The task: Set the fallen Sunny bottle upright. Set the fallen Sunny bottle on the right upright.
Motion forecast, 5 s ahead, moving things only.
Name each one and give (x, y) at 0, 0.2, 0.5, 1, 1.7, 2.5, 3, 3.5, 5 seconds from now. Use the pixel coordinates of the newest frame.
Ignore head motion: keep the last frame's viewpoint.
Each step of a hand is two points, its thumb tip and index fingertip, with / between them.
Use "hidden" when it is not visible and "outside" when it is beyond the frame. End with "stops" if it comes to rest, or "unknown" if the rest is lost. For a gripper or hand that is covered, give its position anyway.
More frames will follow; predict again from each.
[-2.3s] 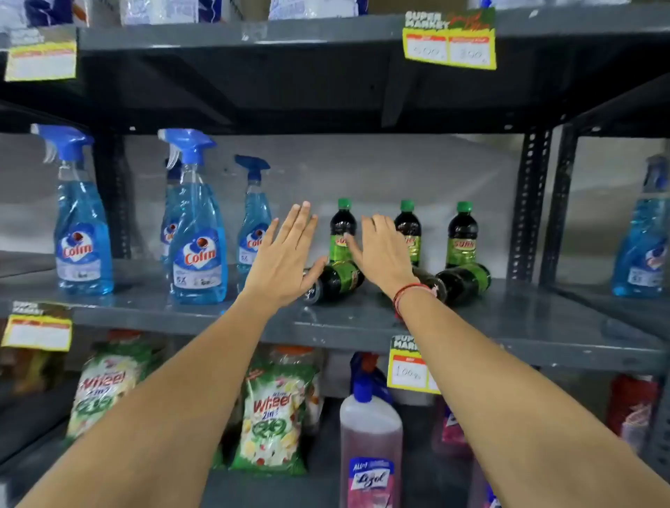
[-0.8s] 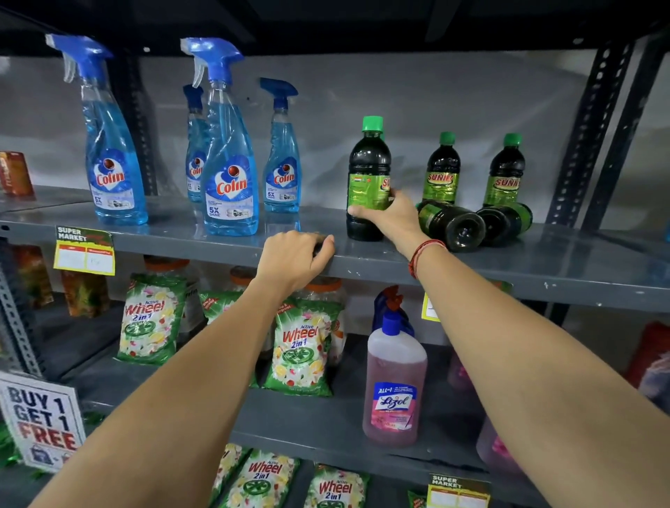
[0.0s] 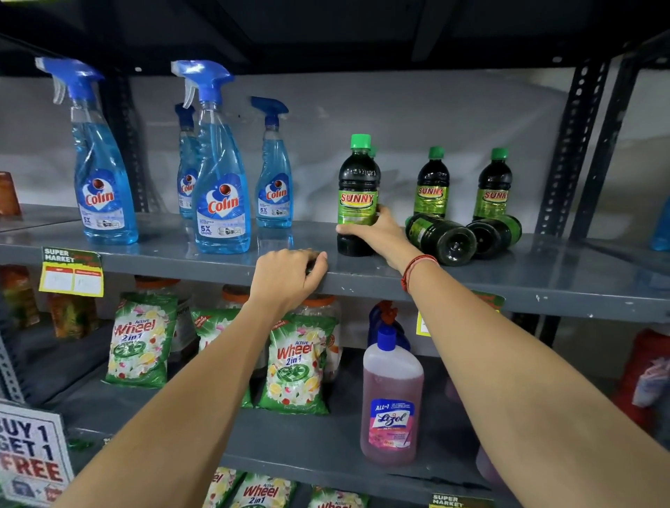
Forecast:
dark Sunny bottle with green cap: (439, 239) (439, 239) (439, 239) (439, 239) (439, 239) (421, 238) (422, 236) (429, 196) (437, 201)
left hand: (325, 253)/(318, 259) (324, 252)/(317, 258) (321, 251)/(314, 264) (319, 251)/(305, 274) (356, 259)/(344, 227) (430, 264)/(414, 281) stops
right hand: (334, 229)/(359, 211) (331, 230)/(362, 212) (333, 232)/(351, 219) (327, 242)/(344, 225) (381, 203)/(400, 197) (405, 235)/(426, 238) (414, 228)/(433, 235) (417, 217)/(446, 194) (415, 234)/(431, 227)

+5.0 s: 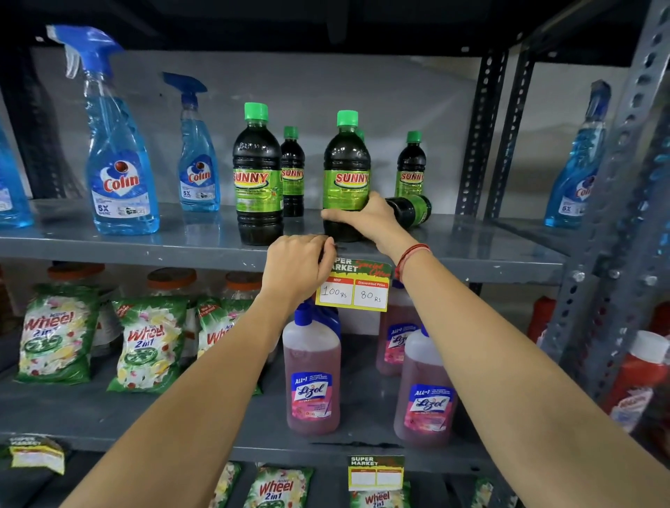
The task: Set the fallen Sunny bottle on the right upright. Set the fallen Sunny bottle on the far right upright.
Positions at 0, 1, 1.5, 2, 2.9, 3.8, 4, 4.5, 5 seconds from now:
dark Sunny bottle with green cap: (409, 211) (409, 211) (409, 211) (397, 214) (456, 183) (444, 181) (444, 183) (439, 182) (452, 184)
left hand: (327, 237)/(318, 255) (326, 236)/(315, 261) (326, 236)/(317, 260) (327, 234)/(317, 260) (445, 242)/(423, 252) (440, 242)/(418, 262) (447, 244)/(419, 259) (440, 244)/(419, 254) (434, 238)/(421, 219)
right hand: (318, 210)/(340, 205) (335, 216)/(358, 202) (411, 166)/(421, 194) (388, 197)/(399, 205) (437, 205)/(473, 189) (416, 203)/(453, 193) (424, 208)/(436, 201) (422, 211)/(441, 202) (435, 225)/(443, 207)

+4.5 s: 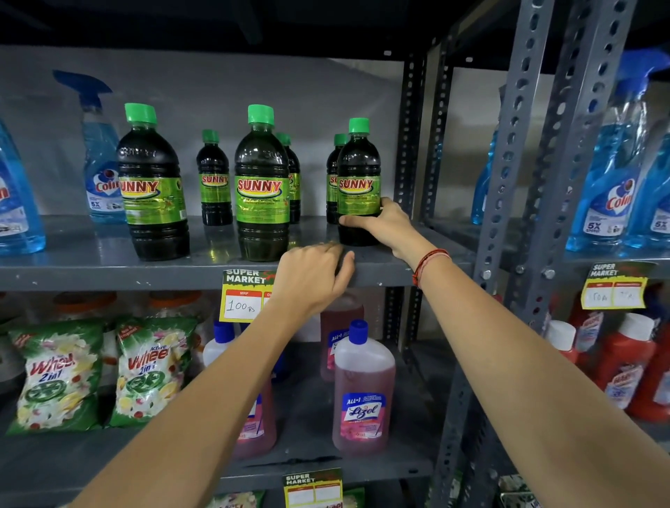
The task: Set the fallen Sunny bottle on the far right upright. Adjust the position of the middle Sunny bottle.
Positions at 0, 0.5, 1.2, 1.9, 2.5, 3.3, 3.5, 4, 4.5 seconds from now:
left hand: (349, 250)/(335, 260) (347, 244)/(338, 225) (353, 253)/(339, 226) (273, 231)/(273, 205) (262, 256)/(249, 179) (251, 255)/(233, 192) (161, 226)/(160, 190) (143, 231)/(157, 208) (147, 240)/(159, 201)
right hand: (339, 216)/(361, 206) (346, 230)/(357, 211) (365, 247)/(355, 225) (355, 215)/(372, 186) (254, 234)/(287, 168) (266, 200)/(300, 169) (237, 186)/(247, 165) (143, 243)/(181, 189) (156, 236)/(186, 199)

